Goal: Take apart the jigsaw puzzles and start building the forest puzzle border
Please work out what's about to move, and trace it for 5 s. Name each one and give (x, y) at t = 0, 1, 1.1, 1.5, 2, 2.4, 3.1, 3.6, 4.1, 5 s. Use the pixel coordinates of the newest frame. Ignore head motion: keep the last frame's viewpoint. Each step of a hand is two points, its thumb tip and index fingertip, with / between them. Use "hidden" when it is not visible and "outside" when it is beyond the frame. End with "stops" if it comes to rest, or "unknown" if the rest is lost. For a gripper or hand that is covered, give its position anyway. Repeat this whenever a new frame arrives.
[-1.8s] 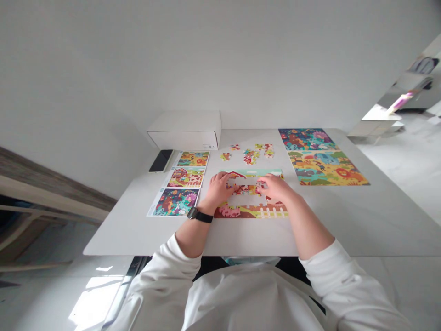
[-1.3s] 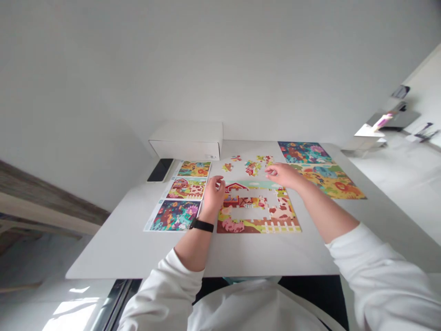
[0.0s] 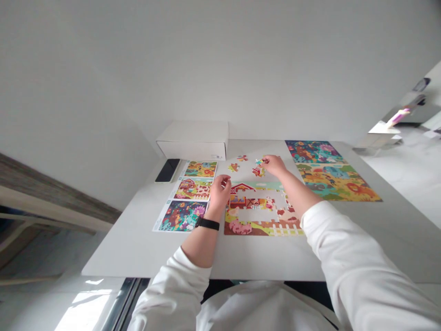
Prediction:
teal and white puzzle piece: (259, 162) (261, 207) (261, 208) (260, 210) (259, 209) stops
left hand: (228, 181)/(230, 179) (253, 205)/(254, 202) (252, 206)/(253, 204) (252, 210)/(254, 205) (252, 212)/(253, 207) (252, 215)/(257, 208) (254, 217)/(258, 210) (258, 220)/(260, 207) (258, 217)/(258, 204) (227, 176)/(227, 174)
right hand: (261, 165)/(261, 164) (264, 207)/(266, 209) (264, 208)/(264, 208) (265, 211)/(261, 207) (264, 211)/(260, 207) (263, 214)/(259, 210) (262, 214)/(259, 213) (269, 206)/(266, 204) (270, 205)/(267, 205) (280, 188)/(276, 187)

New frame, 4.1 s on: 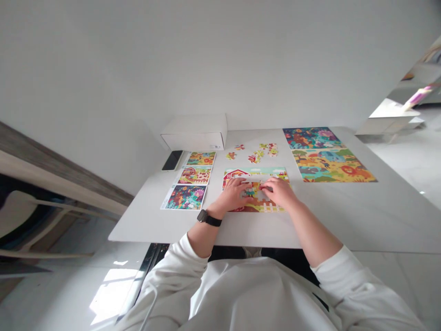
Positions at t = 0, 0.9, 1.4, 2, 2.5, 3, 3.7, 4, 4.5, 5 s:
yellow and orange puzzle piece: (232, 155) (232, 155) (232, 155) (232, 155) (232, 155) (232, 155) (230, 157) (237, 166) (243, 178) (247, 178)
left hand: (250, 198)/(251, 187) (222, 163)/(223, 162) (210, 156)/(217, 158) (212, 156)/(220, 159) (215, 157)/(223, 160) (214, 156)/(222, 160) (212, 155)/(221, 159) (220, 158)/(222, 161) (240, 183)/(237, 181) (250, 187)/(246, 184)
right hand: (263, 189)/(260, 189) (271, 172)/(268, 171) (272, 154)/(274, 148) (269, 154)/(267, 147) (269, 155)/(266, 149) (252, 152)/(250, 150) (234, 162)/(231, 155) (241, 166)/(236, 161) (253, 184)/(247, 178) (254, 185)/(248, 179)

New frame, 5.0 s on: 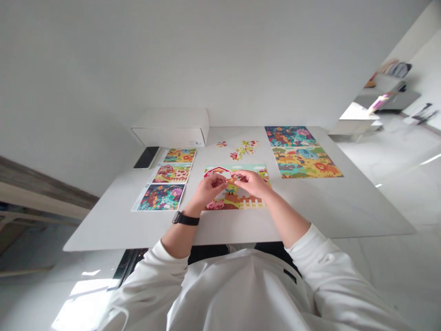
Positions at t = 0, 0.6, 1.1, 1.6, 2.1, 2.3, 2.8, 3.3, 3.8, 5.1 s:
yellow and orange puzzle piece: (228, 177) (244, 171) (232, 176) (225, 171) (227, 171) (223, 169) (202, 171) (207, 178) (221, 186) (217, 197)
left hand: (230, 185)/(227, 182) (221, 171)/(223, 176) (231, 181)/(227, 182) (223, 173)/(218, 178) (223, 174)/(219, 178) (220, 172)/(217, 177) (197, 172)/(195, 179) (206, 176)/(203, 180) (219, 184)/(214, 186) (215, 191)/(214, 181)
right hand: (235, 183)/(230, 177) (248, 167)/(244, 165) (237, 177)/(234, 174) (260, 159)/(260, 156) (288, 150)/(290, 146) (268, 158)/(268, 153) (244, 178)/(239, 175) (240, 182)/(235, 179) (231, 189)/(225, 186) (225, 198)/(220, 197)

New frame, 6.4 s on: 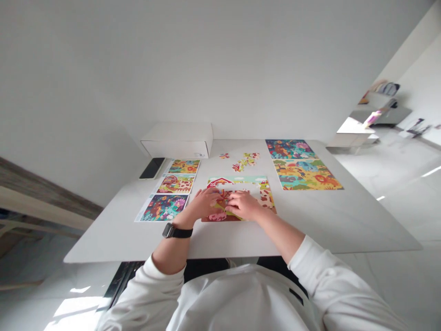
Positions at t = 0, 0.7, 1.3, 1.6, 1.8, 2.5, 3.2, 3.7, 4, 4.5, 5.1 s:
yellow and orange puzzle piece: (222, 202) (212, 204) (212, 204) (212, 204) (212, 204) (212, 204) hidden hidden hidden hidden hidden
white and red-brown spotted puzzle piece: (255, 155) (255, 155) (256, 156) (255, 156) (258, 155) (251, 177) (241, 185) (242, 183) (239, 180) (246, 177) (253, 171)
left hand: (220, 211)/(221, 202) (207, 172)/(207, 175) (209, 173)/(209, 176) (210, 173)/(211, 176) (213, 174)/(213, 177) (211, 176)/(209, 172) (236, 186)/(234, 187) (239, 189)/(234, 190) (235, 184)/(231, 188) (235, 184)/(232, 186) (225, 179)/(225, 182)
right hand: (225, 210)/(227, 210) (253, 179)/(250, 177) (258, 159)/(258, 154) (255, 160)/(257, 156) (256, 156)/(260, 155) (255, 179)/(260, 178) (246, 187)/(250, 187) (249, 183)/(249, 181) (243, 189)/(245, 187) (249, 183)/(251, 184) (257, 177)/(259, 178)

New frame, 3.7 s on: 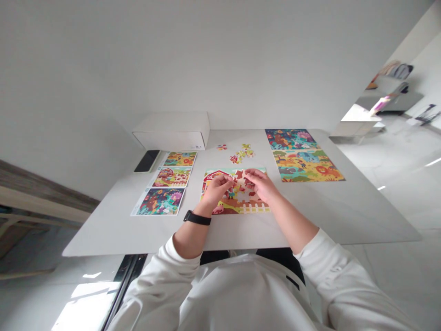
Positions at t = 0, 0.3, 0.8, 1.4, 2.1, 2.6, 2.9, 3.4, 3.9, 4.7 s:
white and red-brown spotted puzzle piece: (239, 176) (236, 173) (244, 169) (251, 163) (256, 168) (245, 168) (244, 170) (243, 174) (248, 172) (244, 175)
left hand: (236, 182)/(231, 183) (231, 177)/(228, 181) (231, 177)/(229, 179) (222, 172)/(222, 174) (226, 174)/(225, 178) (242, 169)/(239, 170) (247, 173)/(240, 176) (244, 173)/(241, 175) (236, 174)/(236, 170) (240, 176)/(242, 175)
right hand: (246, 175)/(246, 174) (241, 182)/(242, 179) (246, 176)/(249, 176) (255, 169)/(257, 170) (261, 165)/(262, 166) (251, 164)/(253, 164) (248, 169)/(251, 171) (246, 175)/(244, 172) (251, 172)/(252, 171) (249, 174)/(247, 172)

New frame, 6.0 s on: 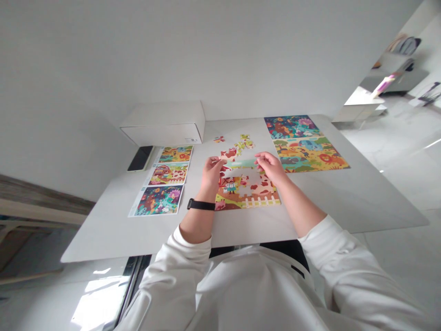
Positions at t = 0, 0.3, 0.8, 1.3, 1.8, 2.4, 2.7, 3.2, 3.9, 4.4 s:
white and red-brown spotted puzzle piece: (225, 155) (234, 157) (243, 163) (245, 165) (244, 173) (251, 177) (252, 179) (251, 179) (255, 179) (256, 180)
left hand: (226, 162)/(219, 161) (233, 164)/(225, 164) (243, 168)/(234, 169) (238, 169)/(235, 168) (235, 179)/(238, 172) (238, 181)/(240, 175) (238, 181)/(240, 175) (237, 181)/(241, 176) (250, 189)/(256, 186) (250, 189)/(255, 187)
right hand: (256, 158)/(255, 158) (262, 152)/(261, 152) (252, 170)/(247, 165) (252, 171)/(247, 168) (251, 174)/(246, 171) (259, 178)/(254, 175) (260, 182)/(255, 179) (259, 184)/(255, 181) (262, 181)/(256, 178) (262, 180)/(257, 179)

